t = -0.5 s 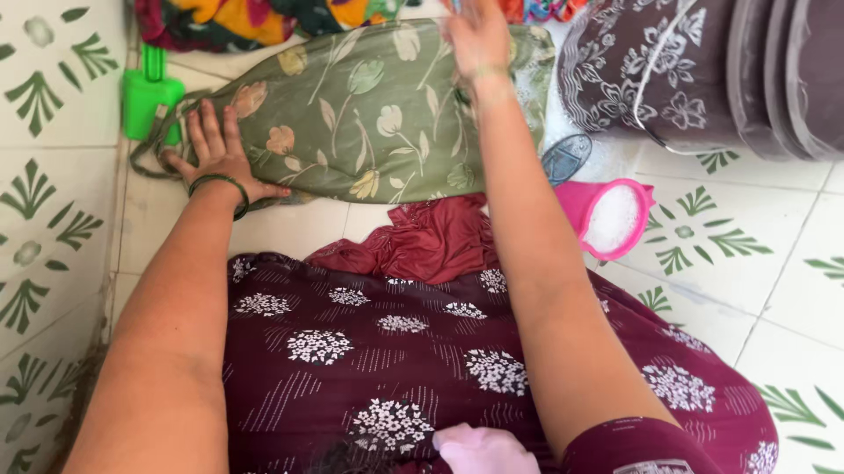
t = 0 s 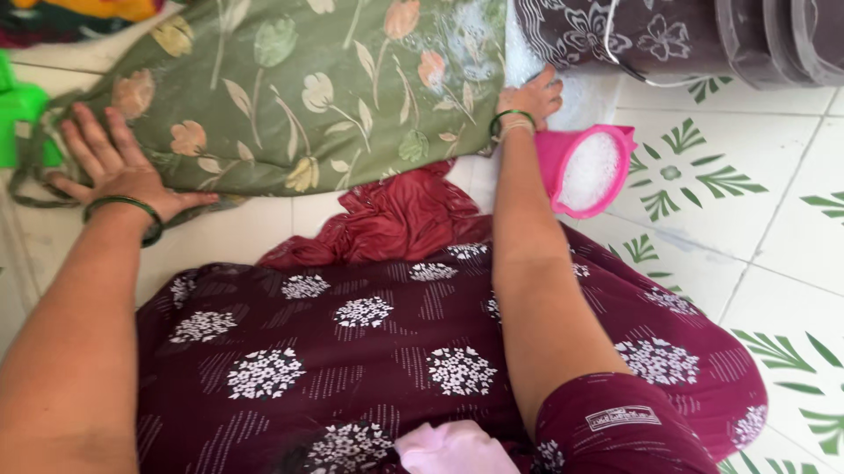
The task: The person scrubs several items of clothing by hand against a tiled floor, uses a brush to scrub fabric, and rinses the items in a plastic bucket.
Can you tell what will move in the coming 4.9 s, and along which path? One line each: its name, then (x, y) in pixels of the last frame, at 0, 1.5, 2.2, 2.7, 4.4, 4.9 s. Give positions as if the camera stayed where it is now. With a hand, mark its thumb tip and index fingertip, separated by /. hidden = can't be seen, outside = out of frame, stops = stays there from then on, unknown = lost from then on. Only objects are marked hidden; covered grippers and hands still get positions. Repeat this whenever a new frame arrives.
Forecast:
green floral garment: (297, 95) (343, 95) (339, 102) (336, 91) (427, 99) (482, 151)
blue scrub brush with yellow bristles: (538, 95) (211, 80) (186, 89) (164, 84) (560, 125) (773, 246)
left hand: (220, 202)/(103, 107) (226, 184)/(136, 91) (230, 191)/(154, 103) (223, 182)/(133, 93) (316, 70)/(297, 23) (398, 146)/(378, 67)
right hand: (514, 90)/(556, 68) (255, 100)/(244, 56) (244, 116)/(217, 92) (208, 113)/(196, 79) (545, 110)/(543, 51) (668, 159)/(692, 57)

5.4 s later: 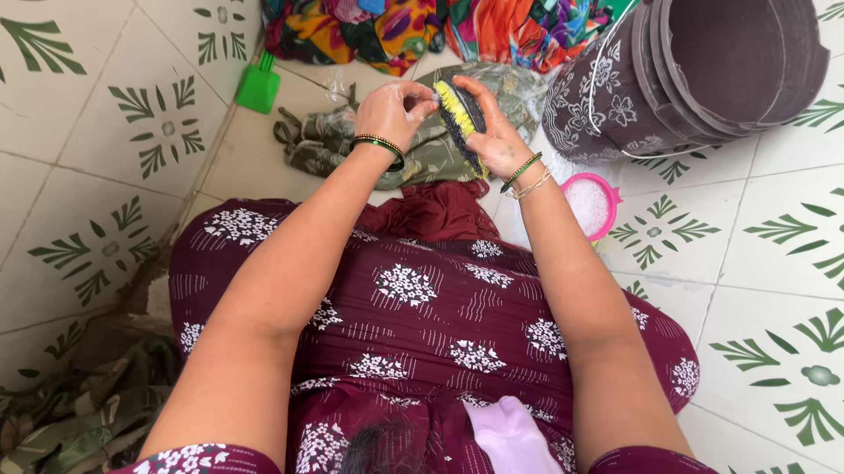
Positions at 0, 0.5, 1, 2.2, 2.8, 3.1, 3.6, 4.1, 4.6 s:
green floral garment: (415, 138) (415, 138) (415, 138) (396, 121) (390, 118) (378, 113) (371, 112) (399, 89) (398, 120)
blue scrub brush with yellow bristles: (460, 121) (454, 130) (463, 132) (422, 143) (360, 115) (471, 84) (482, 75) (489, 104) (489, 104)
left hand: (431, 104)/(426, 97) (380, 62)/(387, 63) (379, 69)/(382, 71) (356, 149)/(337, 122) (337, 159)/(297, 102) (337, 148)/(287, 96) (323, 147)/(272, 91) (376, 80)/(351, 53) (375, 107)/(361, 93)
right hand: (470, 142)/(456, 81) (465, 151)/(453, 91) (470, 141)/(468, 99) (430, 155)/(441, 136) (380, 155)/(372, 134) (433, 119)/(439, 93) (489, 118)/(489, 85) (431, 71)/(450, 55) (385, 104)/(404, 95)

